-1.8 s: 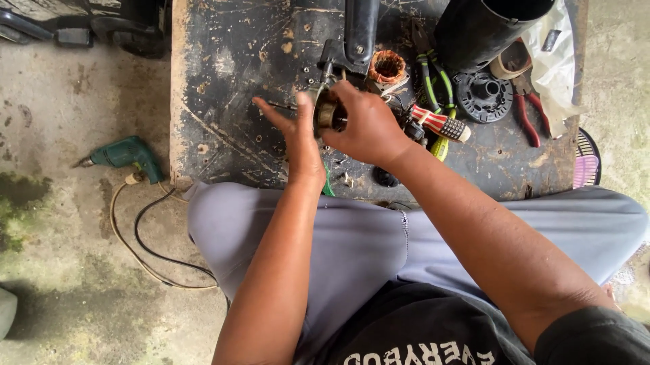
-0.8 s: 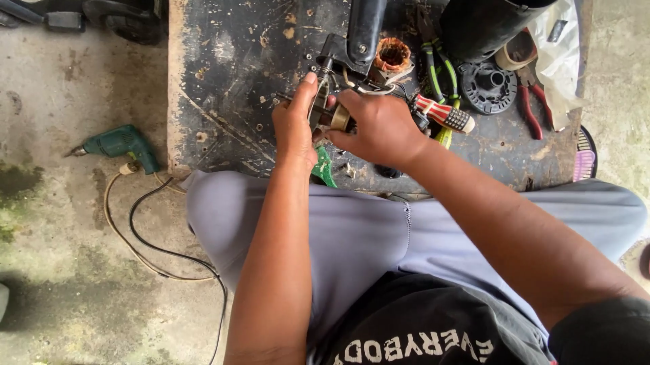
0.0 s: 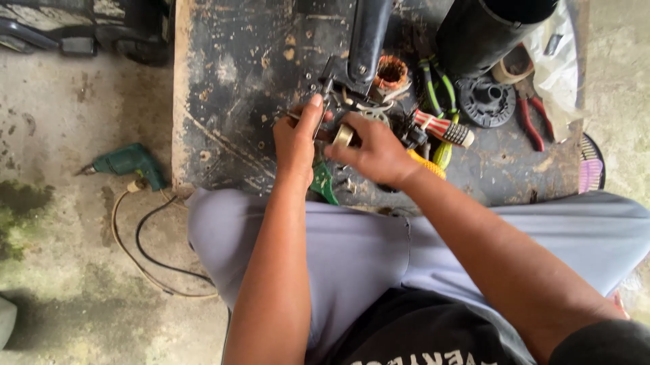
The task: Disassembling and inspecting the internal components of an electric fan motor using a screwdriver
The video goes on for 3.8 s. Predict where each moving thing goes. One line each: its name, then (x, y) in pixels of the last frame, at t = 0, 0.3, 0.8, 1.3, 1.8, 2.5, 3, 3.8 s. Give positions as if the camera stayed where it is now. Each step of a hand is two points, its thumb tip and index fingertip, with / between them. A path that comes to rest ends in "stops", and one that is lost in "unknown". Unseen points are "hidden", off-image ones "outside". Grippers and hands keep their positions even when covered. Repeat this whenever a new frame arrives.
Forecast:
silver motor housing cup: (316, 119) (312, 100) (315, 76) (313, 86) (319, 105) (315, 80) (320, 72) (322, 76)
motor rotor with shaft: (344, 136) (340, 118) (343, 99) (337, 105) (332, 113) (324, 89) (345, 91) (337, 87)
left hand: (317, 98)/(319, 113) (310, 76)/(314, 94) (310, 46)/(318, 70) (306, 49)/(312, 73) (316, 72)/(319, 99) (309, 53)/(314, 78) (307, 46)/(322, 63) (314, 50)/(324, 68)
right hand: (332, 154)/(339, 139) (332, 119)/(337, 137) (330, 124)/(343, 87) (340, 87)/(335, 119) (320, 124)/(332, 110) (318, 108)/(327, 74) (338, 115)/(346, 87) (334, 114)/(340, 83)

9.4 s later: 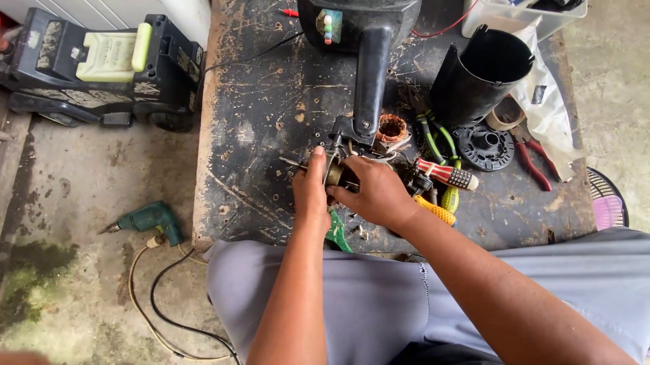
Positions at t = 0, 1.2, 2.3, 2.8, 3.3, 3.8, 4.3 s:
silver motor housing cup: (328, 169) (338, 178) (332, 176) (331, 175) (332, 175) (330, 177) (321, 185)
motor rotor with shaft: (334, 174) (350, 184) (358, 180) (356, 187) (356, 187) (357, 190) (361, 200)
left hand: (320, 149)/(326, 167) (332, 151)/(332, 165) (324, 147)/(329, 168) (320, 148)/(333, 161) (320, 148)/(335, 162) (325, 155)/(325, 173) (317, 167)/(325, 174)
right hand: (335, 192)/(344, 169) (345, 198)/(353, 173) (357, 194)/(360, 167) (353, 202)/(359, 175) (351, 204)/(360, 176) (434, 221)/(433, 191) outside

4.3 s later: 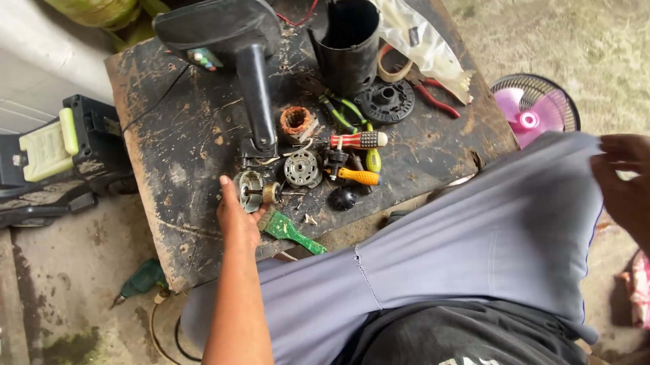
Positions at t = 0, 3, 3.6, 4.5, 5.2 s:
silver motor housing cup: (249, 191) (194, 150) (183, 107) (305, 185) (305, 185)
motor rotor with shaft: (271, 193) (255, 152) stops
left hand: (224, 179)/(243, 180) (131, 168)/(129, 167) (67, 16)/outside unknown
right hand: (595, 161)/(606, 141) (563, 318)/(556, 306) outside outside outside

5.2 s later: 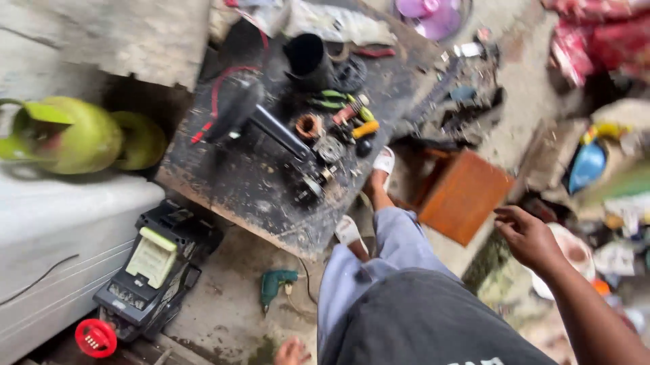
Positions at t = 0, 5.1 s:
right hand: (503, 235)/(504, 224) (374, 233)/(371, 230)

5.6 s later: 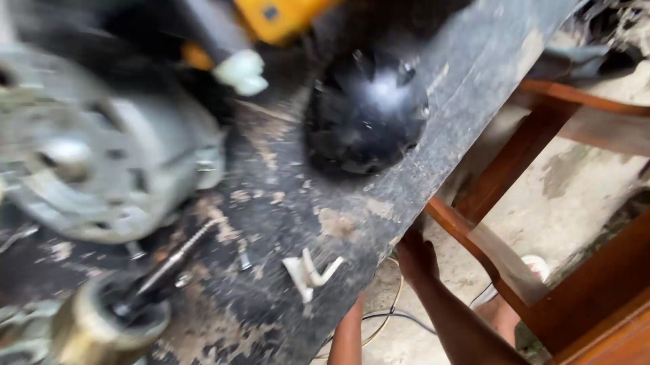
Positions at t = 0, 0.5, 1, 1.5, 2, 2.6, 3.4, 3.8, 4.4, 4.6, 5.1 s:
silver motor housing cup: (22, 335) (22, 335) (22, 335) (22, 335) (22, 335) (22, 335) (22, 335) (146, 239) (165, 201) (171, 190) (168, 147)
motor rotor with shaft: (110, 319) (110, 319) (110, 319) (110, 319) (110, 319) (110, 319) (110, 319) (195, 198) (205, 168) (209, 155) (211, 106)
green paintbrush: (397, 276) (404, 320) outside hidden hidden hidden hidden hidden hidden hidden hidden
right hand: (405, 253)/(403, 245) (421, 335)/(424, 326) outside unknown

